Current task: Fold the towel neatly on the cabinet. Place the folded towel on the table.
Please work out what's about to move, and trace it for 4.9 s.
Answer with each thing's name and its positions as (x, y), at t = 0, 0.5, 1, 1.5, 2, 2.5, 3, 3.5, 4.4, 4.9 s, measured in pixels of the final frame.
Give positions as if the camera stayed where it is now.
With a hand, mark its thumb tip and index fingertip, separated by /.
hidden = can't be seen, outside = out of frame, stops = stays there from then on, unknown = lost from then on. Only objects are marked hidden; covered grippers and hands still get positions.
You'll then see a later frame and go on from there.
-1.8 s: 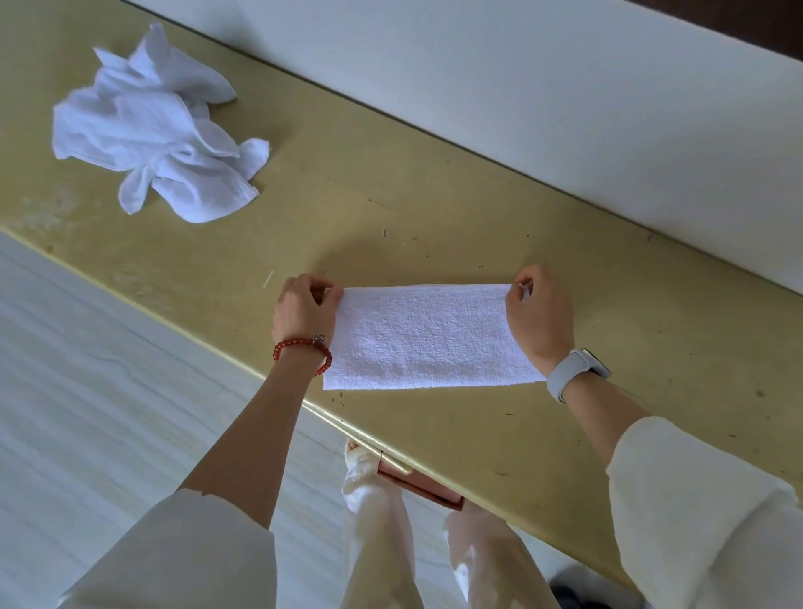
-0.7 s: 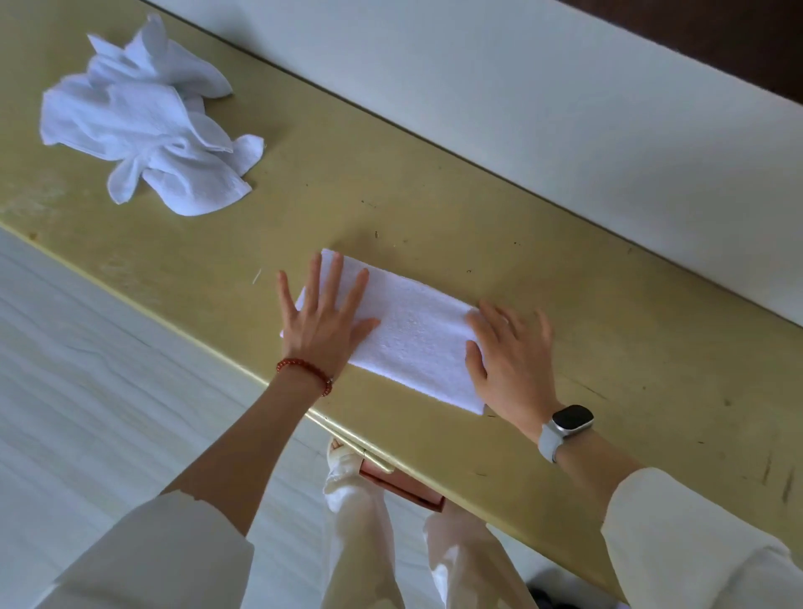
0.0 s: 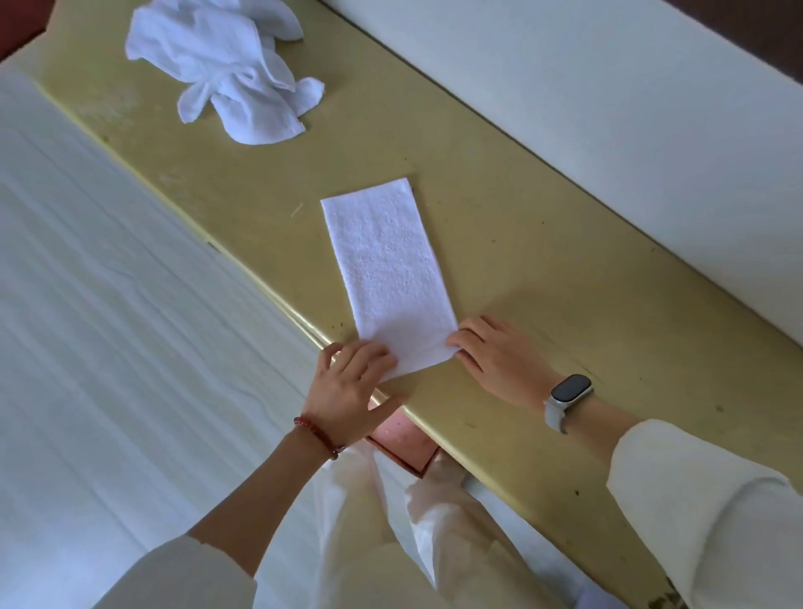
white towel: (389, 276) (408, 288) (422, 298) (416, 297) (413, 293) (405, 294) (411, 292) (414, 290) (418, 282) (336, 303)
left hand: (402, 385)/(393, 359) (371, 368)/(375, 361) (379, 271)/(377, 285) (360, 260)/(361, 267) (360, 259)/(356, 267) (352, 263)/(351, 261) (397, 302)/(375, 273) (396, 300)/(373, 275) (382, 273)/(372, 260) (279, 283)/(280, 279)
right hand: (461, 346)/(455, 346) (467, 344)/(465, 349) (453, 251)/(458, 257) (440, 238)/(444, 244) (447, 234)/(450, 225) (416, 284)/(408, 249) (430, 264)/(422, 242) (449, 265)/(453, 273) (466, 243)/(447, 238) (367, 268)/(366, 261)

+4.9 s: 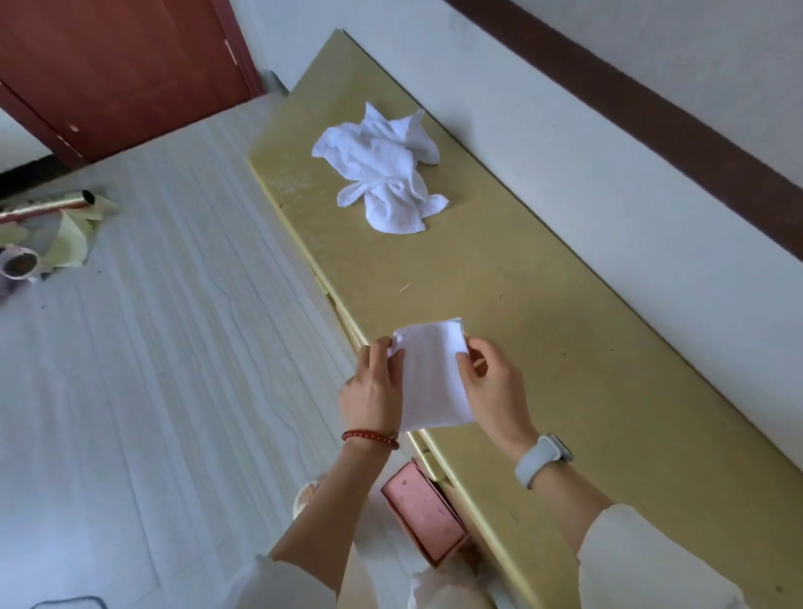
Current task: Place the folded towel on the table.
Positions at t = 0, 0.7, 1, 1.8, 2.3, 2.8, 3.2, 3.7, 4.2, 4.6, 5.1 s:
white towel: (432, 374) outside outside outside outside outside outside outside outside outside outside
left hand: (398, 349)/(393, 344) outside outside outside outside outside outside outside outside outside outside
right hand: (461, 353)/(461, 347) outside outside outside outside outside outside outside outside outside outside

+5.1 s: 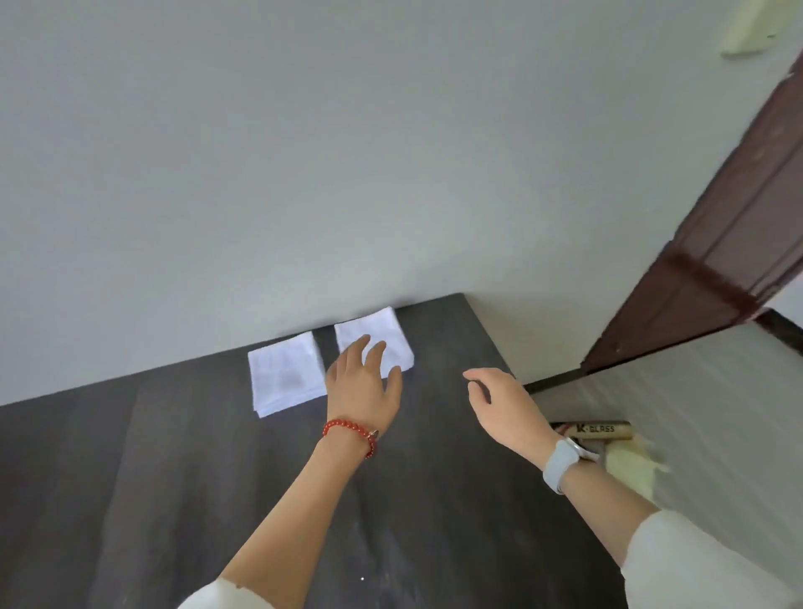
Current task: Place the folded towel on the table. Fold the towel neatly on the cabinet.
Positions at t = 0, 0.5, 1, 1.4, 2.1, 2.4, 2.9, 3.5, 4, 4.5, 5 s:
left hand: (394, 366)/(383, 341) outside unknown

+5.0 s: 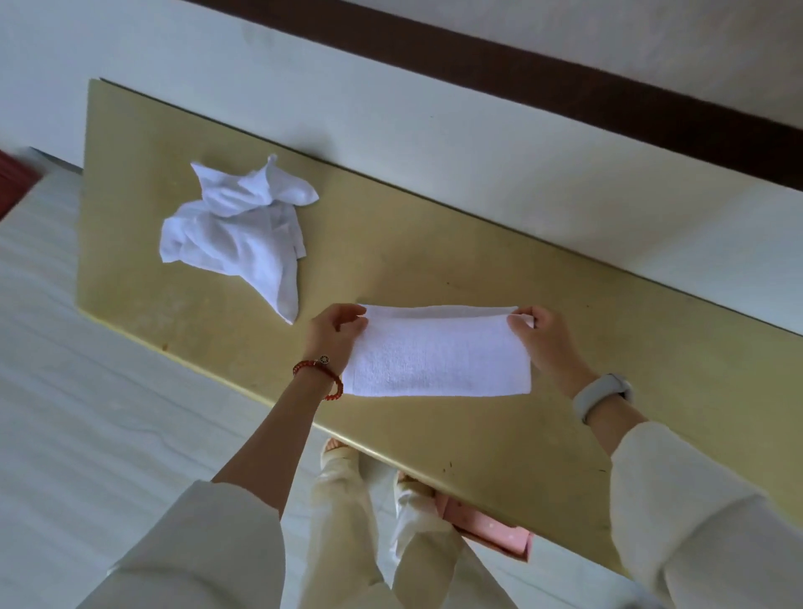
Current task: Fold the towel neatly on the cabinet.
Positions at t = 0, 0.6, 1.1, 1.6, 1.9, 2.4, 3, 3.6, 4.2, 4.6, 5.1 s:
white towel: (437, 352) (435, 347) (435, 348) (433, 349) (431, 348) (432, 346) (439, 346) (404, 349) (422, 355) (424, 331) (416, 329)
left hand: (361, 319)/(365, 311) (367, 303)/(362, 305) (357, 301)/(355, 297) (395, 306)/(395, 312) (392, 302)/(395, 311) (394, 322)/(394, 301) (395, 349)/(395, 326) (407, 409)/(408, 397) (404, 429)/(404, 432) (389, 310)/(391, 323) (376, 287)/(380, 288)
right hand: (511, 317)/(507, 323) (508, 306)/(507, 314) (514, 309)/(514, 303) (444, 317)/(445, 315) (449, 302)/(446, 312) (457, 326)/(451, 305) (506, 328)/(497, 320) (479, 418)/(473, 413) (481, 402)/(474, 403) (465, 296)/(455, 291) (449, 275)/(443, 274)

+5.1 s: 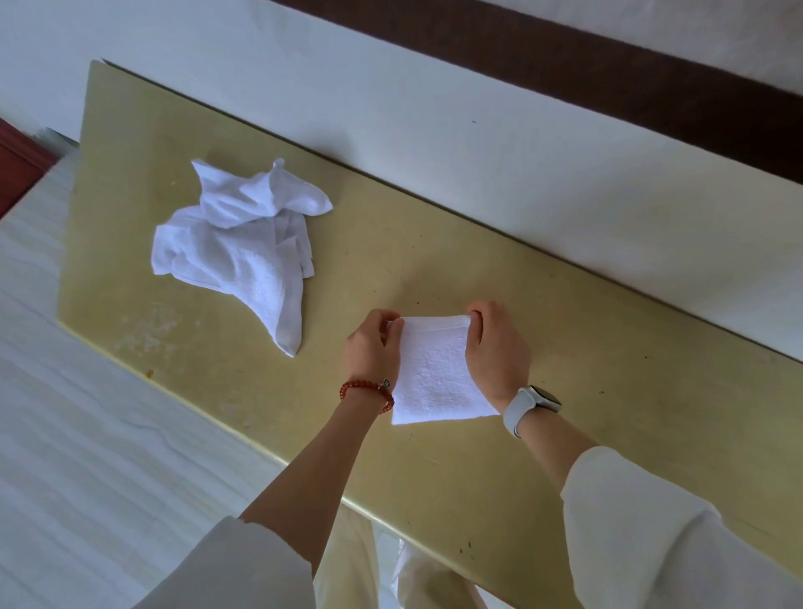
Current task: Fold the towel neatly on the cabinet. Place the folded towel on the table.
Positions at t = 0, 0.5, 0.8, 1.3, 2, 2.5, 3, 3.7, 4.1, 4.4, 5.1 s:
white towel: (437, 369) (432, 366) (428, 366) (433, 367) (437, 367) (404, 335) (227, 425) hidden hidden hidden hidden
left hand: (393, 318)/(397, 318) (395, 318)/(391, 325) (383, 328)/(384, 309) (420, 368)/(398, 335) (408, 374)/(389, 343) (382, 344)/(382, 319) (186, 420)/(187, 413) unknown
right hand: (480, 309)/(472, 306) (473, 343)/(467, 333) (477, 340)/(473, 313) (454, 362)/(459, 324) (467, 350)/(469, 357) (431, 312)/(429, 304) (281, 377)/(279, 366) unknown

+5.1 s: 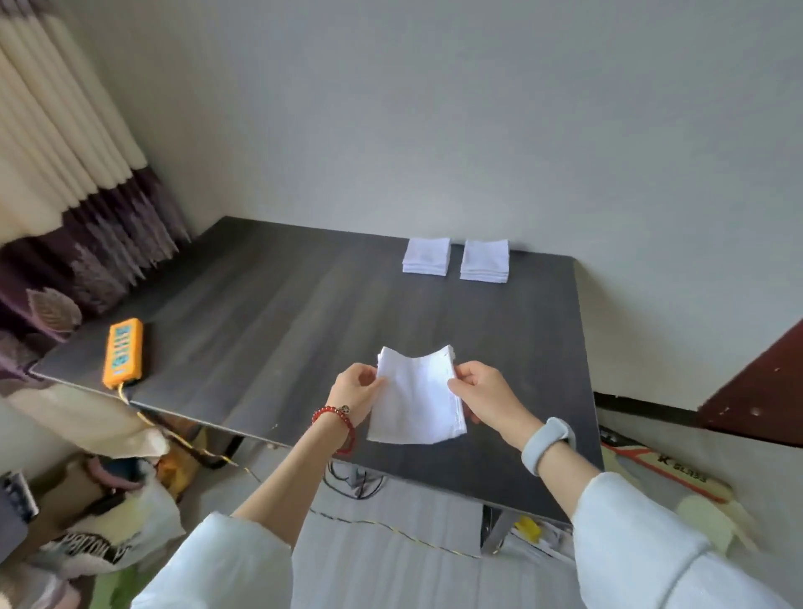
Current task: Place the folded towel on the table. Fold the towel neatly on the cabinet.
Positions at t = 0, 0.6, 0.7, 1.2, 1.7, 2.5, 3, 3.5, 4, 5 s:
white towel: (415, 397) (423, 238) (423, 238) (426, 248) (428, 246) (391, 222) hidden hidden hidden hidden
left hand: (384, 378)/(381, 376) (407, 234)/(406, 236) (407, 233)/(406, 235) (409, 247)/(405, 244) (422, 246)/(418, 234) (446, 267)/(452, 254) outside unknown
right hand: (452, 378)/(449, 381) (443, 237)/(442, 236) (442, 236)/(441, 235) (447, 253)/(450, 240) (435, 247)/(445, 250) (526, 283)/(519, 281) outside unknown

